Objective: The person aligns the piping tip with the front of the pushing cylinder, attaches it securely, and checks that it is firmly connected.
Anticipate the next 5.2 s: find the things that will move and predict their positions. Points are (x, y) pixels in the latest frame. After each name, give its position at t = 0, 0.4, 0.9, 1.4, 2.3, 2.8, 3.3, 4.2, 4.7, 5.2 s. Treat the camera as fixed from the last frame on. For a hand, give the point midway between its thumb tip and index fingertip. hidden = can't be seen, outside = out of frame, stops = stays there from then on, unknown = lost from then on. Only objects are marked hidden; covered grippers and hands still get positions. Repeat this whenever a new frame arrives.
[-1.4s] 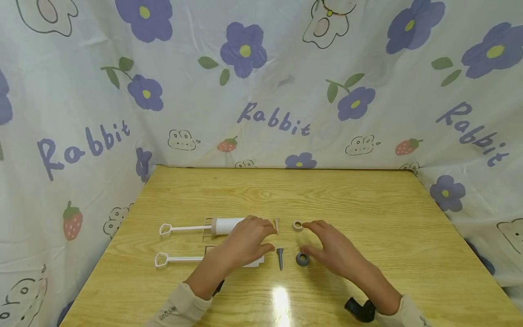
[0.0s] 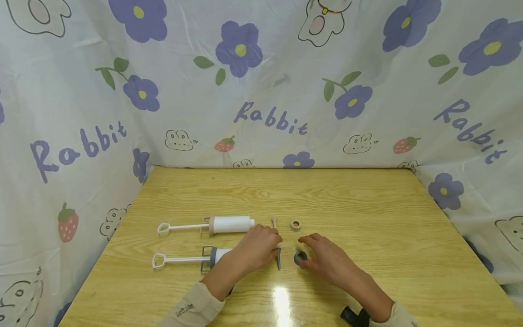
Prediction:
grey piping tip: (279, 259) (279, 259) (279, 260) (280, 260) (276, 247) (268, 239) (261, 234) stops
grey screw collar: (300, 258) (300, 258) (300, 258) (301, 257) (298, 244) (296, 239) (295, 237) (292, 231) (287, 231) (280, 237)
left hand: (272, 248) (269, 251) (266, 249) (264, 249) (261, 241) (252, 236) (244, 235) (239, 235) stops
right hand: (291, 251) (291, 255) (290, 256) (291, 257) (288, 243) (287, 238) (286, 236) (282, 230) (277, 231) (270, 237)

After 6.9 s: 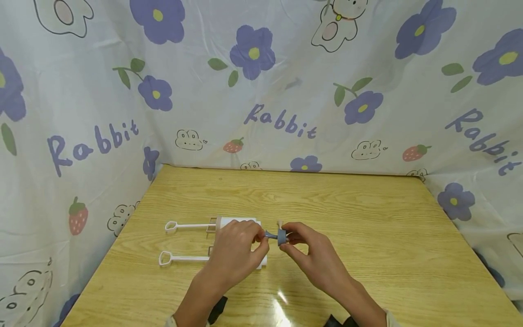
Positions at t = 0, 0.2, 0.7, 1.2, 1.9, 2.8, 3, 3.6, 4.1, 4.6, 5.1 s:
grey piping tip: (273, 236) (274, 237) (275, 237) (275, 237) (275, 236) (283, 238) (284, 238) (286, 237) (291, 236) stops
left hand: (256, 239) (257, 239) (262, 241) (263, 242) (262, 240) (267, 242) (268, 242) (268, 241) (258, 238) (235, 243) (218, 246)

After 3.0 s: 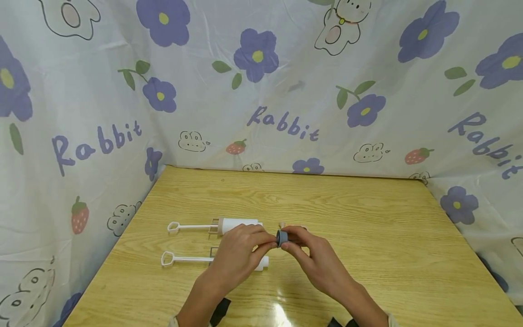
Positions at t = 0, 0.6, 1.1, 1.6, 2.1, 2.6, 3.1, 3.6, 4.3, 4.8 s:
grey piping tip: (287, 239) (289, 239) (294, 237) (297, 238) stops
white piping cylinder with grey cap: (261, 263) (261, 263) (261, 263) (261, 263) (261, 263) (239, 256) (240, 261) (239, 261) (240, 257) (242, 250)
left hand: (270, 243) (271, 242) (261, 239) (237, 244) (220, 247) (216, 252) (215, 258) (215, 258) (216, 255) (218, 249)

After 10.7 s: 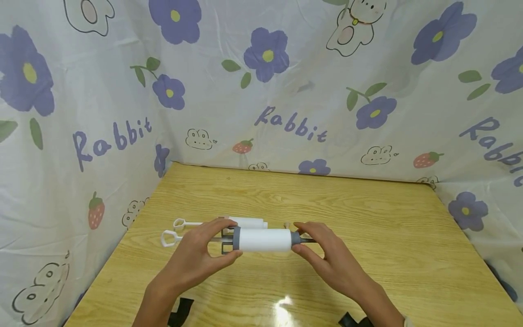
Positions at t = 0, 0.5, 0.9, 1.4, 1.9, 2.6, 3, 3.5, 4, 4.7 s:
grey piping tip: (306, 240) (308, 241) (307, 241) (308, 241) (308, 243) (307, 245) (301, 242) (288, 244) (283, 248) (273, 248)
grey screw collar: (295, 239) (296, 241) (296, 240) (295, 241) (296, 243) (295, 244) (288, 241) (277, 243) (272, 247) (263, 247)
white piping cylinder with grey cap: (263, 240) (264, 240) (265, 241) (264, 241) (265, 242) (263, 244) (257, 241) (248, 242) (245, 244) (238, 247)
left hand: (233, 237) (234, 238) (234, 239) (234, 238) (234, 239) (234, 241) (229, 238) (222, 239) (219, 240) (214, 242)

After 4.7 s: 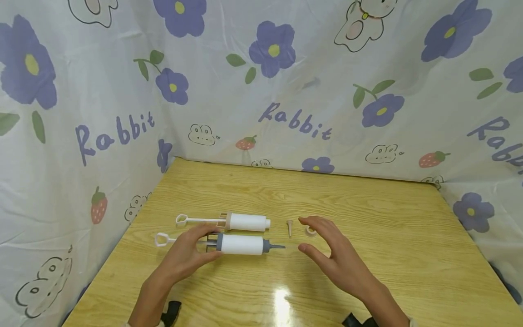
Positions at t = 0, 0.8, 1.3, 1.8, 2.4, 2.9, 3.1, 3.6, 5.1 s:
left hand: (217, 240) (213, 245) (212, 245) (211, 239) (231, 216) (257, 201) (264, 202) (273, 208) (283, 223)
right hand: (291, 231) (291, 232) (293, 232) (296, 230) (304, 227) (307, 218) (308, 215) (308, 215) (302, 229)

